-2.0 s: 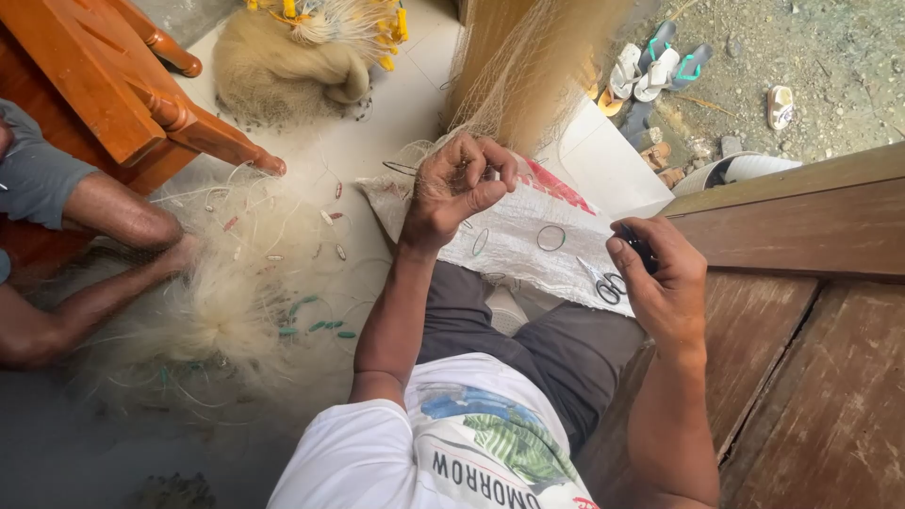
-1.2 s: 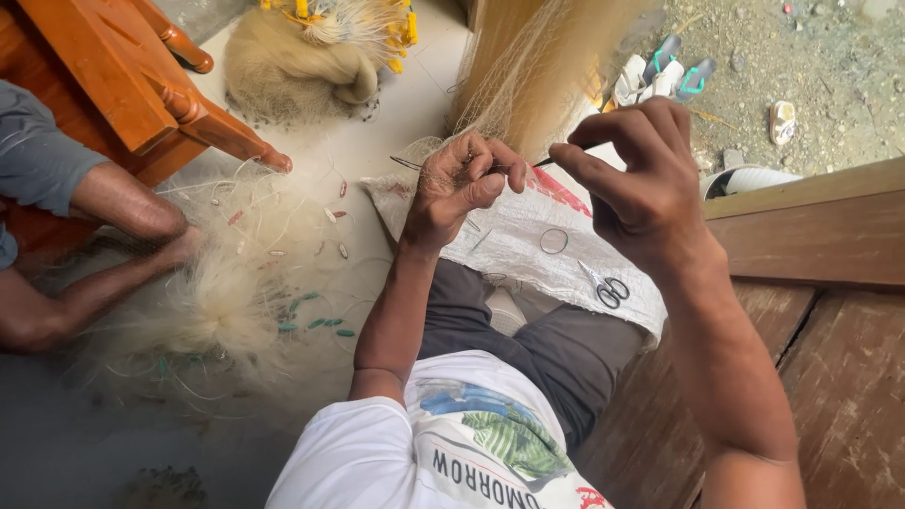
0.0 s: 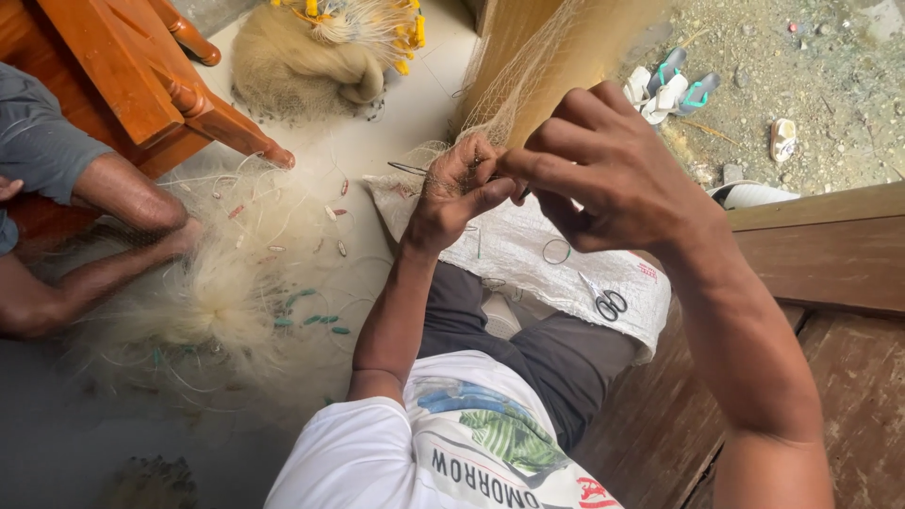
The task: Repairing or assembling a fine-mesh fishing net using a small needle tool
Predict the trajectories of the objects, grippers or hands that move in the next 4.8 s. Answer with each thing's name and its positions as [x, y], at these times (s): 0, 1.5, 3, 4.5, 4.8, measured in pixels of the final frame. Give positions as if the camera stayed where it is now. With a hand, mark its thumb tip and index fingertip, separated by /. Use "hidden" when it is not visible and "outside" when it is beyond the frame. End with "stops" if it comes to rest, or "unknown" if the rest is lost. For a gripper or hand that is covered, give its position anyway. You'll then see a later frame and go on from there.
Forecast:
black netting needle: [526, 189] [516, 226] [581, 193] [592, 269] [571, 287]
fine-mesh tan fishing net: [544, 64] [532, 66] [518, 79] [516, 97] [518, 100]
thin dark mesh gauge stick with loop: [407, 168] [390, 163] stops
left hand: [511, 182]/[476, 186] [470, 177]/[435, 169] [487, 185]/[450, 186] [497, 177]/[454, 182] [500, 182]/[463, 189]
right hand: [548, 177]/[498, 160] [508, 201]/[506, 189] [590, 195]/[581, 178] [566, 257]/[558, 258] [547, 284]/[542, 284]

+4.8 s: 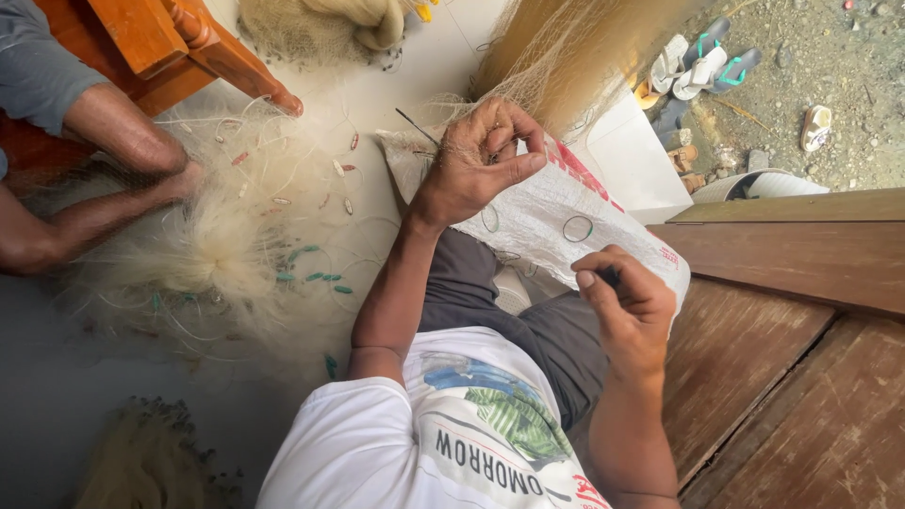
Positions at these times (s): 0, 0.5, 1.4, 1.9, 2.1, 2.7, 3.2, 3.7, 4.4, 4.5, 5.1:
black netting needle: [607, 276] [614, 235] [582, 157] [581, 144] [628, 159] [537, 158] [516, 172] [648, 106] [545, 139] [552, 138] [567, 166]
fine-mesh tan fishing net: [577, 59] [557, 65] [549, 71] [539, 72] [535, 74] [528, 74] [549, 76] [546, 62] [544, 43] stops
thin dark mesh gauge stick with loop: [419, 127] [401, 134] [414, 124] [421, 139] [421, 139] [418, 150] [430, 143] [425, 134] [417, 121] stops
left hand: [543, 154]/[501, 158] [526, 161]/[480, 156] [536, 159]/[517, 146] [525, 157]/[507, 151] [522, 156]/[506, 146] [529, 161]/[503, 155] [529, 156]/[489, 149] [519, 159]/[475, 143] [495, 159]/[457, 131] [496, 154]/[462, 127] [508, 153]/[467, 129]
right hand: [581, 270]/[575, 269] [591, 234]/[588, 221] [549, 155]/[550, 158] [557, 147]/[560, 135] [618, 168]/[614, 133] [567, 141]/[540, 144] [524, 164]/[511, 156] [666, 111]/[652, 96] [540, 111]/[538, 140] [578, 99]/[545, 137] [586, 169]/[586, 137]

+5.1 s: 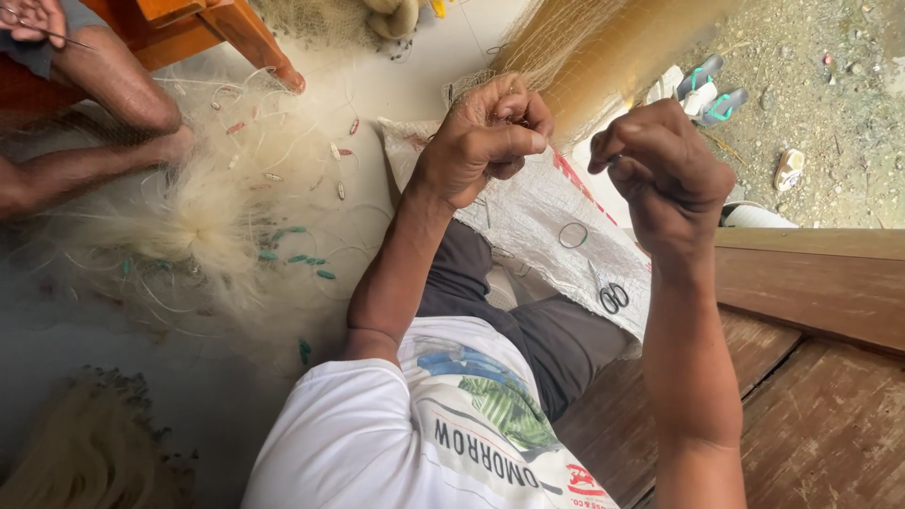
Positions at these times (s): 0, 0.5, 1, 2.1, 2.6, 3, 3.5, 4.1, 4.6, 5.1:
black netting needle: [600, 160] [647, 129] [692, 99] [759, 99] [753, 89] [749, 89] [751, 74] [750, 100] [737, 112] [740, 110]
fine-mesh tan fishing net: [591, 45] [586, 51] [579, 48] [570, 57] [566, 54] [585, 53] [578, 50] [590, 56] [583, 61] [579, 62]
left hand: [537, 144]/[500, 116] [545, 140]/[527, 132] [546, 140]/[511, 133] [536, 152]/[511, 143] [532, 149]/[508, 140] [534, 145]/[491, 131] [531, 130]/[489, 124] [542, 126]/[497, 127] [546, 124]/[498, 126] [539, 126]/[521, 116]
right hand: [617, 165]/[624, 133] [780, 135]/[782, 112] [646, 111]/[648, 113] [717, 105]/[722, 130] [713, 98]/[713, 121] [706, 100]/[702, 114] [709, 90]/[704, 95] [712, 111]/[701, 121] [700, 128]/[690, 133] [702, 124]/[702, 133]

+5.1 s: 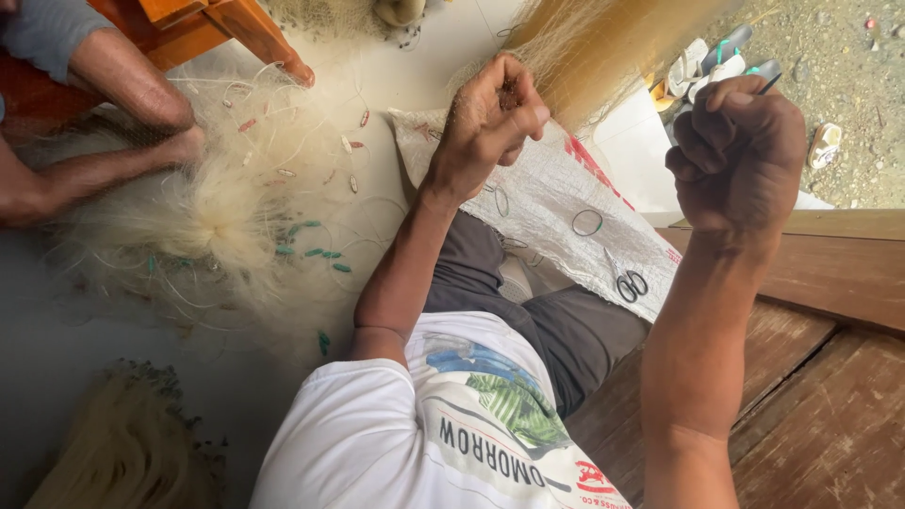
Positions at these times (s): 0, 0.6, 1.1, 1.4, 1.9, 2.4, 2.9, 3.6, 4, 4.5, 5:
black netting needle: [766, 86] [787, 110] [784, 133] [780, 134] [786, 120] [805, 61] [759, 172] [501, 305] [583, 317] [602, 302] [571, 285]
fine-mesh tan fishing net: [587, 42] [603, 58] [611, 71] [606, 71] [595, 71] [601, 68] [592, 66] [608, 83] [595, 80] [602, 87] [605, 75]
thin dark mesh gauge stick with loop: hidden [498, 201] [506, 203] [502, 202] [464, 135] [462, 141] [463, 139] [468, 155] [447, 152] [448, 170] [450, 168]
left hand: [545, 114]/[526, 104] [560, 99]/[591, 127] [578, 109]/[559, 120] [577, 130]/[575, 128] [572, 143]/[574, 145] [573, 128]/[571, 139] [576, 154]/[573, 159] [579, 188]/[578, 185] [558, 159]/[556, 157] [553, 181]/[546, 180] [567, 181]/[564, 179]
right hand: [723, 103]/[723, 114] [744, 123]/[738, 132] [742, 146]/[735, 153] [738, 146]/[730, 157] [748, 131]/[742, 136] [764, 72]/[768, 83] [718, 174]/[697, 209] [484, 287]/[473, 262] [557, 300]/[569, 274] [578, 286]/[575, 275] [551, 278]/[547, 253]

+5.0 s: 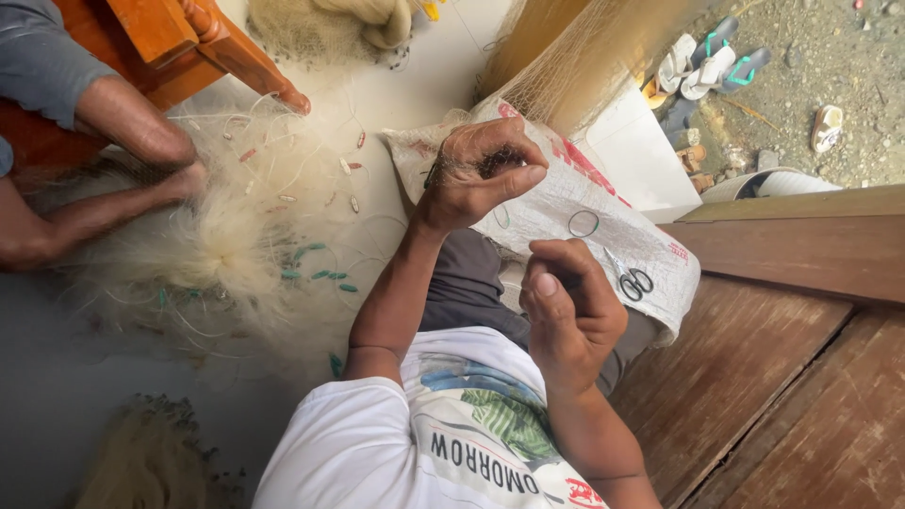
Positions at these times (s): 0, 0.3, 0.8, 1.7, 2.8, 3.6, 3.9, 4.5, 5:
black netting needle: [564, 277] [571, 281] [595, 264] [613, 271] [542, 249] [609, 176] [605, 180] [606, 184] [603, 203]
fine-mesh tan fishing net: [577, 64] [579, 56] [578, 56] [570, 63] [605, 44] [597, 56] [604, 54] [602, 50] [633, 25]
thin dark mesh gauge stick with loop: [433, 170] [431, 165] hidden hidden [452, 160] hidden hidden hidden [470, 143]
left hand: [550, 173]/[547, 171] [538, 139]/[543, 143] [536, 125]/[539, 129] [539, 133]/[547, 133] [570, 160]/[566, 154] [554, 144]/[560, 134] [576, 144]/[573, 133] [566, 158]/[565, 149] [571, 174]/[571, 173]
right hand: [542, 272]/[537, 248] [540, 272]/[530, 260] [568, 255]/[559, 252] [592, 267]/[581, 267] [514, 228]/[516, 222] [575, 154]/[573, 157] [572, 154]/[571, 157] [578, 158]/[572, 159] [569, 181]/[567, 178]

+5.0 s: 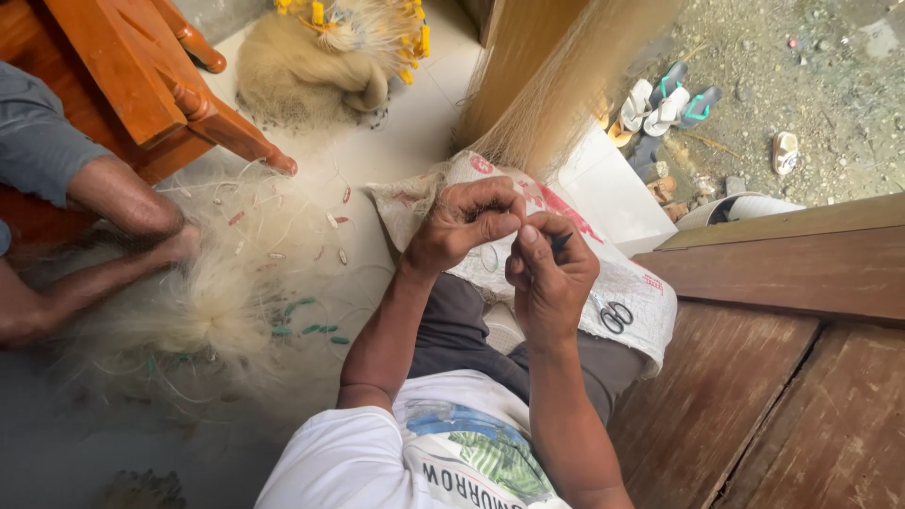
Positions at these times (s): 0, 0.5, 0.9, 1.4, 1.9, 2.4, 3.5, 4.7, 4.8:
black netting needle: [560, 243] [528, 270] [490, 274] [574, 272] [531, 207] [523, 211] [531, 200] [532, 179] [527, 182]
fine-mesh tan fishing net: [559, 92] [585, 77] [584, 79] [567, 77] [560, 75] [567, 68] [589, 40] [570, 48] [567, 49]
thin dark mesh gauge stick with loop: [428, 199] [439, 209] [437, 206] hidden hidden hidden [435, 211] [413, 210] [412, 211]
left hand: [522, 220]/[524, 219] [525, 214]/[541, 225] [528, 239]/[535, 228] [514, 199]/[527, 209] [507, 200]/[522, 222] [503, 195]/[518, 220] [533, 187]/[538, 203] [505, 177]/[521, 195] [508, 179]/[521, 195]
right hand: [526, 225]/[525, 222] [508, 248]/[506, 231] [482, 261]/[474, 249] [566, 280]/[574, 235] [532, 211]/[518, 194] [535, 201]/[524, 197] [543, 210]/[523, 181] [543, 175]/[528, 171] [540, 177]/[525, 173]

